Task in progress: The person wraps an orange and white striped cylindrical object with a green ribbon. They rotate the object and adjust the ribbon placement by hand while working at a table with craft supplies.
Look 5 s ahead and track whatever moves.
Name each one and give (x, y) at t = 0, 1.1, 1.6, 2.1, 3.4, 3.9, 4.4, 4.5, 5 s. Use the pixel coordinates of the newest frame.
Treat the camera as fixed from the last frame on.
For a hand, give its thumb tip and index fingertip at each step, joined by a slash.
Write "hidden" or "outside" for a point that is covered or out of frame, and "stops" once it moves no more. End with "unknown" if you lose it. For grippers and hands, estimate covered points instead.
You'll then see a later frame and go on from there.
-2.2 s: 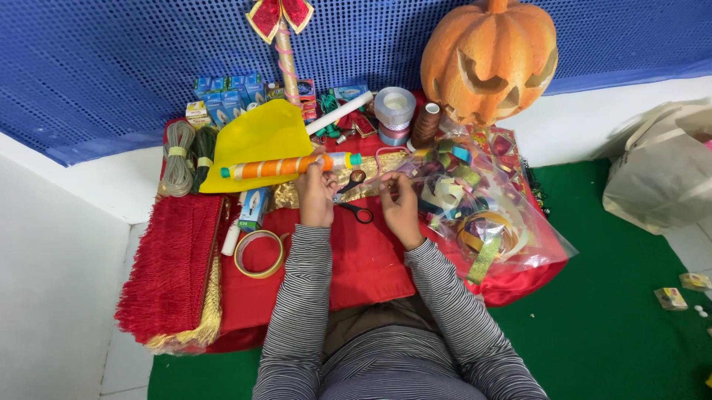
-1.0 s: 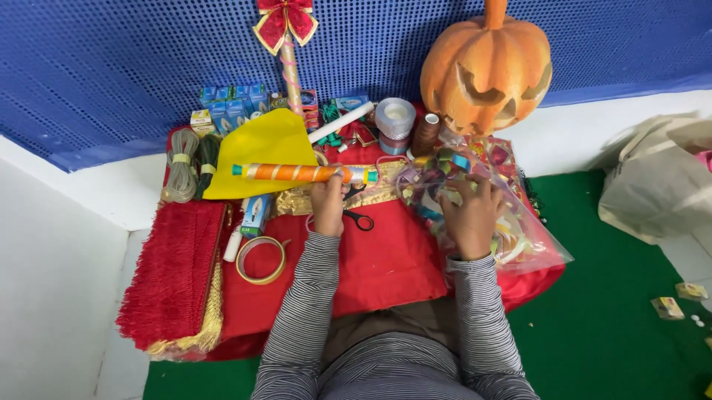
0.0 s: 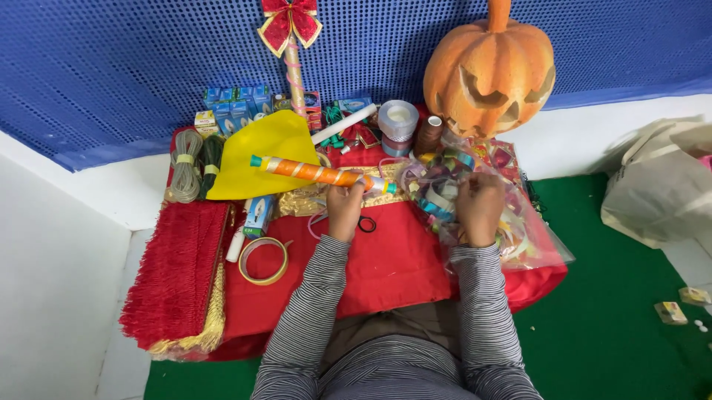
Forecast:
orange and white striped cylinder with green ends: (324, 174) (352, 177) (354, 177) (358, 177) stops
left hand: (367, 184)/(358, 172) (393, 194)/(386, 186) (397, 197)/(389, 189) (400, 203)/(391, 194) (399, 202)/(389, 195) stops
right hand: (464, 182)/(467, 180) (430, 186)/(421, 182) (422, 188)/(420, 179) (399, 199)/(406, 187) (401, 200)/(393, 201) (396, 203)/(390, 192) (397, 204)/(397, 201) stops

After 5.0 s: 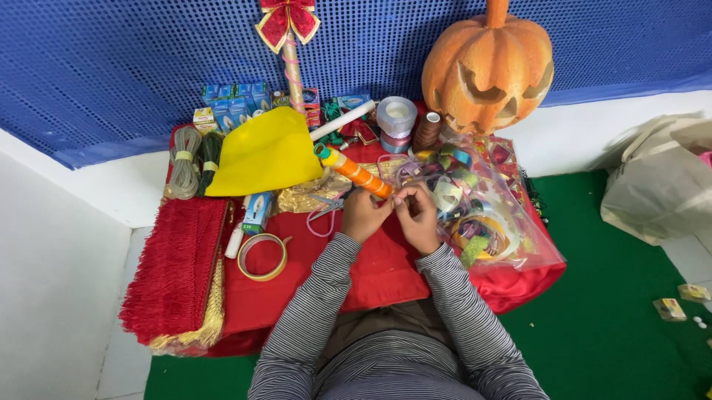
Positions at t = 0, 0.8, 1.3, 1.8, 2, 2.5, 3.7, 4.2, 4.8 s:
orange and white striped cylinder with green ends: (360, 177) (349, 175) (354, 171) (355, 171) (357, 171) (369, 174) stops
left hand: (394, 201)/(384, 194) (390, 194)/(385, 182) (387, 195)/(381, 193) (389, 196)/(381, 196) (388, 196)/(383, 196) (391, 209)/(393, 200) stops
right hand: (397, 195)/(398, 198) (414, 190)/(415, 193) (418, 191)/(418, 193) (415, 193)/(418, 196) (407, 201)/(408, 204) (405, 207)/(406, 211) (403, 208)/(402, 210) stops

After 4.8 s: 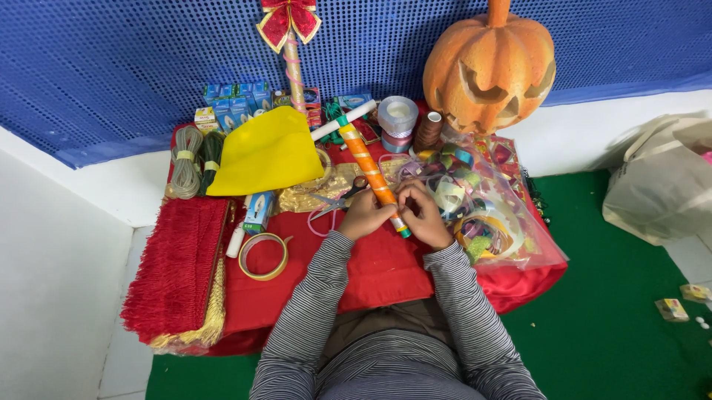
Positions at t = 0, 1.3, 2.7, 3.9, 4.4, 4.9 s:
orange and white striped cylinder with green ends: (374, 177) (367, 174) (355, 172) (355, 181) (354, 178) (351, 176)
left hand: (395, 211)/(393, 201) (395, 202)/(394, 192) (392, 196)/(390, 179) (395, 198)/(394, 182) (394, 197)/(390, 178) (393, 194)/(388, 178)
right hand: (402, 207)/(401, 205) (395, 204)/(398, 184) (400, 197)/(399, 189) (402, 190)/(398, 189) (402, 192)/(395, 191) (402, 193)/(393, 192)

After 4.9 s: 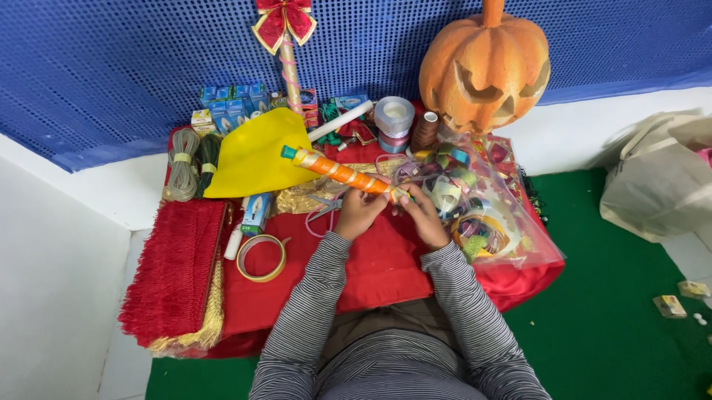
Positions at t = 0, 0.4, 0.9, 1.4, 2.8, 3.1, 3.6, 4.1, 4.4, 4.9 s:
orange and white striped cylinder with green ends: (349, 177) (355, 180) (350, 177) (340, 169) (340, 169) (339, 169) (347, 169) (359, 162) stops
left hand: (391, 194)/(385, 179) (395, 200)/(393, 184) (386, 193)/(384, 183) (379, 180)/(373, 176) (370, 184)/(369, 184) (369, 180)/(367, 179) (379, 185)/(373, 188) (381, 184)/(374, 190) (383, 188)/(377, 189) (384, 187)/(380, 189)
right hand: (400, 194)/(391, 193) (399, 195)/(391, 195) (411, 187)/(397, 182) (405, 188)/(400, 179) (405, 192)/(405, 187) (404, 191)/(404, 180) (389, 194)/(398, 178) (402, 186)/(397, 184) (406, 184)/(399, 183) (409, 181)/(403, 186)

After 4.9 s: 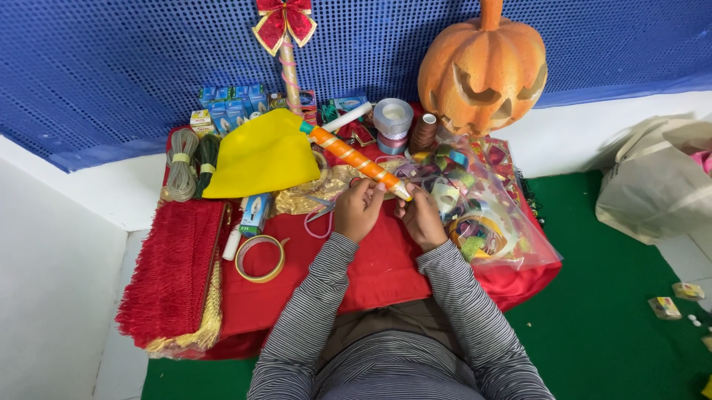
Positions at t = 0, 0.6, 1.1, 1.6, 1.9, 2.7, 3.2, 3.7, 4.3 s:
orange and white striped cylinder with green ends: (360, 163) (360, 166) (357, 176) (360, 235) (379, 241) (340, 204) (353, 206) stops
shiny green ribbon strip: (469, 247) (469, 247) (469, 247) (469, 247) (485, 263) (523, 301) (509, 268) (500, 282) (492, 287)
left hand: (383, 188)/(378, 190) (384, 188)/(379, 193) (391, 201)/(386, 209) (381, 238)/(382, 210) (395, 250)/(393, 232) (357, 194)/(357, 198) (370, 205)/(370, 201) stops
right hand: (407, 182)/(401, 187) (407, 183)/(404, 190) (403, 186)/(401, 195) (415, 227)/(409, 234) (449, 233)/(445, 227) (508, 277)/(516, 284) (519, 259)/(505, 249) (498, 269)/(492, 243) (502, 266)/(492, 259)

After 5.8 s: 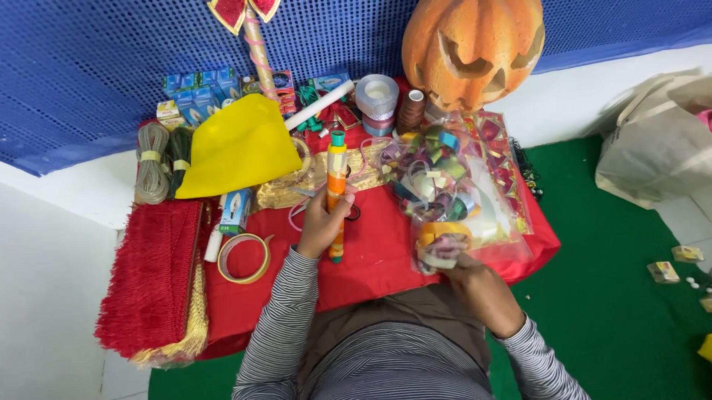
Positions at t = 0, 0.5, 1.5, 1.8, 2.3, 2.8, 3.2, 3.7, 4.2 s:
orange and white striped cylinder with green ends: (336, 197) (337, 197) (336, 196) (332, 196) (336, 201) (330, 207) (335, 211) (343, 210) (340, 218)
shiny green ribbon strip: hidden hidden (467, 294) (475, 338) (363, 228) (356, 232) (361, 188) (360, 183) (390, 189)
left hand: (350, 195)/(354, 192) (350, 195)/(354, 192) (349, 191)/(351, 196) (327, 192)/(348, 186) (340, 188)/(342, 187) (317, 190)/(348, 186) (323, 195)/(348, 194) (341, 192)/(352, 185) (342, 188)/(358, 188)
right hand: (436, 286)/(429, 267) (444, 279)/(437, 271) (461, 284)/(450, 257) (456, 325)/(435, 317) (362, 190)/(358, 182) (362, 212)/(362, 206) (375, 145)/(382, 135) (366, 154)/(374, 146) (411, 159)/(419, 150)

